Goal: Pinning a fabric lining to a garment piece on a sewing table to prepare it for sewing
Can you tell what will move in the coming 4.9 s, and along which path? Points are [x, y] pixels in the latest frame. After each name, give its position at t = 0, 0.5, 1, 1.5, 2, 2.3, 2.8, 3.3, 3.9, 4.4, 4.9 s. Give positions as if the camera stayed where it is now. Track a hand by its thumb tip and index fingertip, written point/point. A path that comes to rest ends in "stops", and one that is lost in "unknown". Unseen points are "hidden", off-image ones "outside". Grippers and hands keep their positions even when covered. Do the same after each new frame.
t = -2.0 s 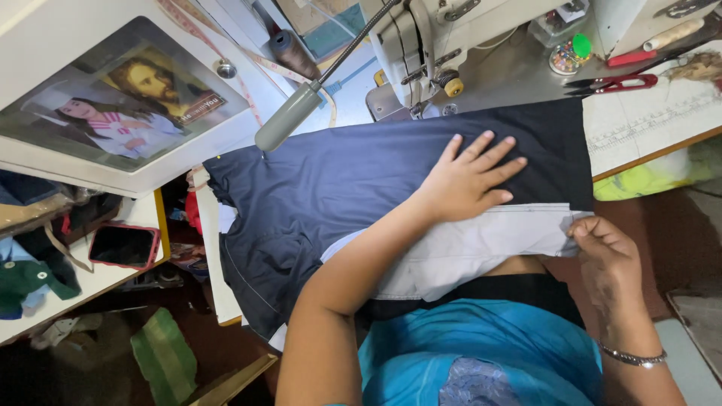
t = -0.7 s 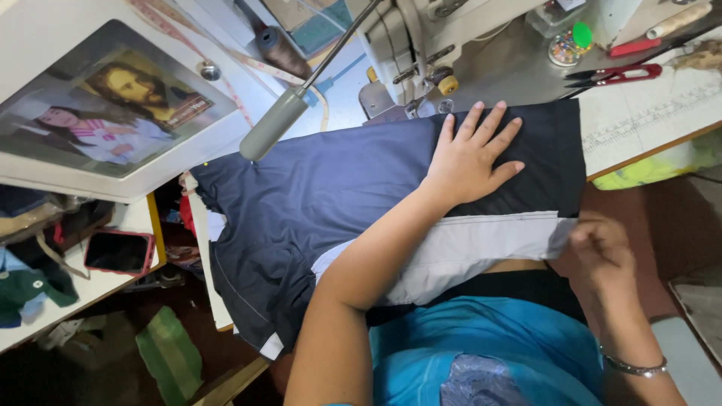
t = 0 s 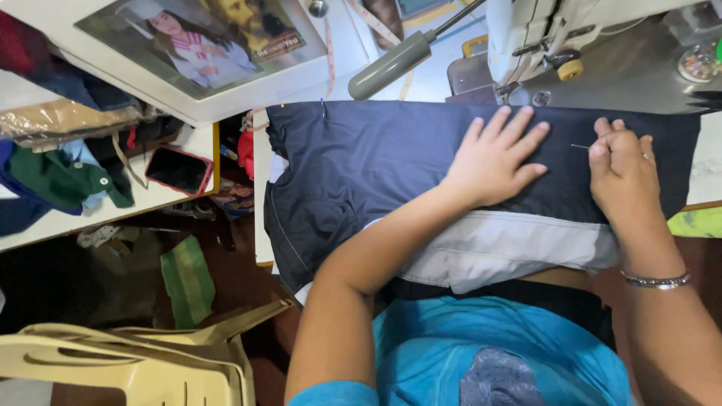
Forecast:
green-headed sewing pin: [581, 147] [576, 147] [572, 148] [569, 152] [568, 149] [454, 139] [442, 145] hidden hidden hidden [436, 149]
left hand: [544, 170]/[546, 124] [427, 147]/[419, 110] [481, 198]/[484, 153] [412, 159]/[404, 124] [446, 162]/[445, 123] [434, 149]/[436, 108] [424, 148]/[433, 107] [424, 146]/[432, 103] stops
right hand: [598, 145]/[601, 149] [595, 148]/[598, 148] [592, 150]/[590, 149] [587, 155]/[588, 156] [585, 150]/[587, 155] [461, 130]/[464, 131] [446, 137]/[455, 137] [437, 147]/[440, 141] [441, 151]/[452, 146] stops

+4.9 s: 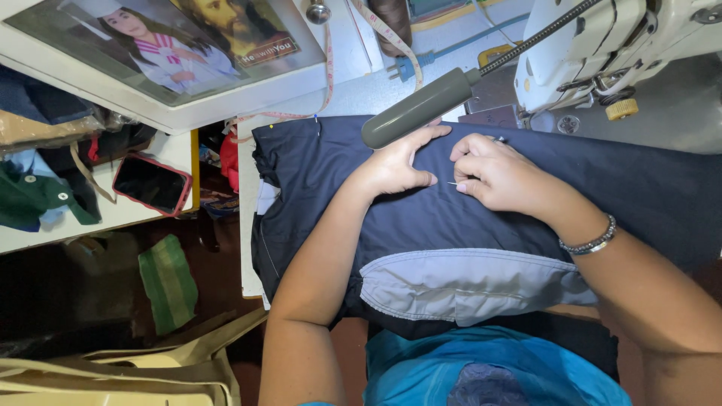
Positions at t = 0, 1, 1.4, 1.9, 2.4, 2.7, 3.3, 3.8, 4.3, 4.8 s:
navy shorts with grey panel: [457, 217] [460, 217] [459, 217] [460, 216] [465, 213] [469, 217] [459, 244] [456, 245] [450, 255] [453, 250]
green-headed sewing pin: [452, 183] hidden hidden [439, 180] [526, 289] stops
left hand: [435, 181]/[447, 128] [434, 174]/[443, 124] [432, 173]/[441, 123] [434, 174]/[442, 122] [452, 157]/[447, 115] [477, 185]/[480, 138] [554, 264]/[572, 212] [547, 243]/[564, 210] [345, 205]/[321, 208] [353, 218]/[313, 197]
right hand: [457, 188]/[471, 184] [449, 182]/[464, 180] [451, 183]/[461, 179] [450, 181]/[463, 173] [506, 213]/[502, 194] [531, 250]/[531, 222] [543, 310]/[546, 277] [509, 308]/[509, 265] [475, 265]/[461, 220] [473, 263]/[459, 218]

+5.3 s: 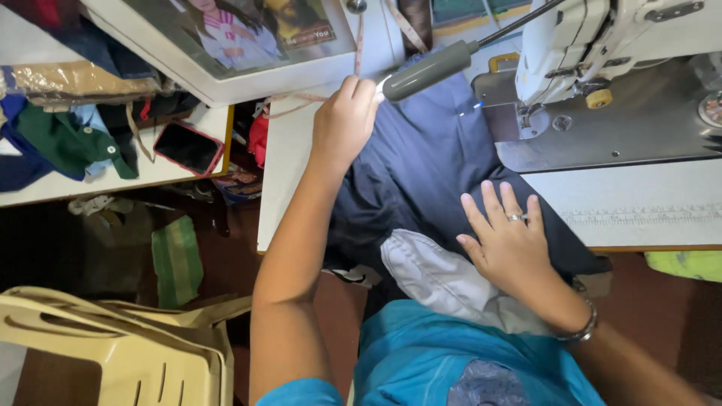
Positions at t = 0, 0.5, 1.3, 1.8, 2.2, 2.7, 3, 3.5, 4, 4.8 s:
navy shorts with grey panel: [440, 201] [438, 201] [435, 205] [424, 204] [437, 211] [448, 199] [447, 204] [441, 200] stops
left hand: [378, 97]/[367, 100] [364, 90]/[362, 93] [350, 151]/[345, 138] [386, 136]/[377, 123] [442, 109]/[430, 88] [424, 101]/[418, 75] [418, 82]/[414, 68] [419, 75]/[416, 76] [417, 80]/[406, 62] [428, 112]/[429, 102]
right hand: [459, 239]/[465, 198] [463, 230]/[476, 193] [468, 244]/[481, 204] [451, 256]/[455, 209] [428, 220]/[422, 177] [452, 92]/[460, 61] [459, 103]/[461, 100] [453, 86]/[453, 94] [444, 97]/[441, 99] [444, 95]/[442, 97]

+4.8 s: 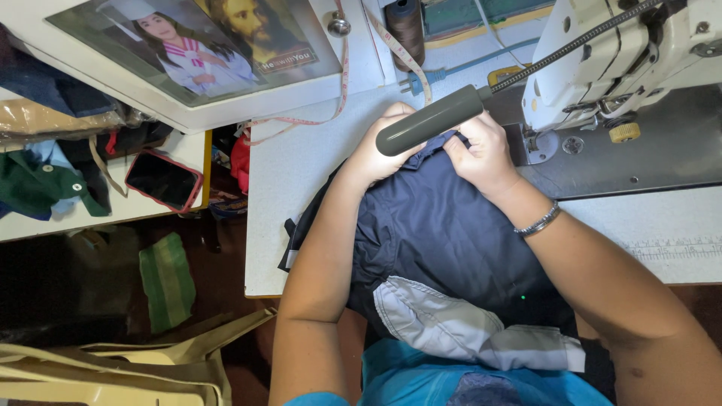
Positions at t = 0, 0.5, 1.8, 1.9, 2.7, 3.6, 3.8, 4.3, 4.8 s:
navy shorts with grey panel: [442, 242] [443, 243] [443, 237] [442, 237] [433, 234] [249, 371] [352, 324] [457, 264] [455, 269]
left hand: [426, 143]/[427, 133] [417, 125]/[424, 128] [404, 106]/[402, 108] [405, 104]/[402, 105] [437, 97]/[431, 88] outside [171, 128]/[182, 108] [457, 100]/[469, 92] [467, 113]/[477, 112]
right hand: [444, 127]/[442, 129] [444, 133]/[444, 128] [436, 134]/[449, 112] [423, 147]/[433, 128] [401, 200]/[407, 163] outside outside [571, 379]/[559, 350] [557, 387]/[545, 355]

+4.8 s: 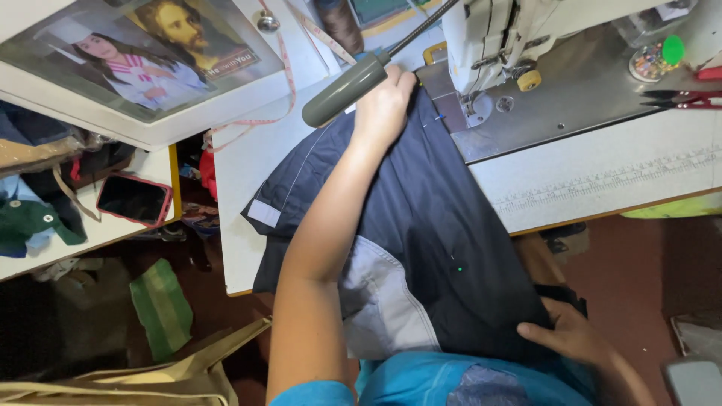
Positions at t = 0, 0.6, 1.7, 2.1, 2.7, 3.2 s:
navy shorts with grey panel: [412, 235] [401, 229] [402, 230] [400, 227] [401, 218] [397, 216]
left hand: [396, 88]/[404, 85] [431, 138]/[416, 95] [442, 184]/[443, 139] [419, 150]/[396, 121] [426, 183]/[412, 150] [424, 184]/[418, 146]
right hand: [520, 327]/[509, 302] [514, 318]/[507, 317] [503, 256]/[505, 202] [512, 266]/[514, 211] [445, 118]/[437, 116] [442, 109]/[449, 112]

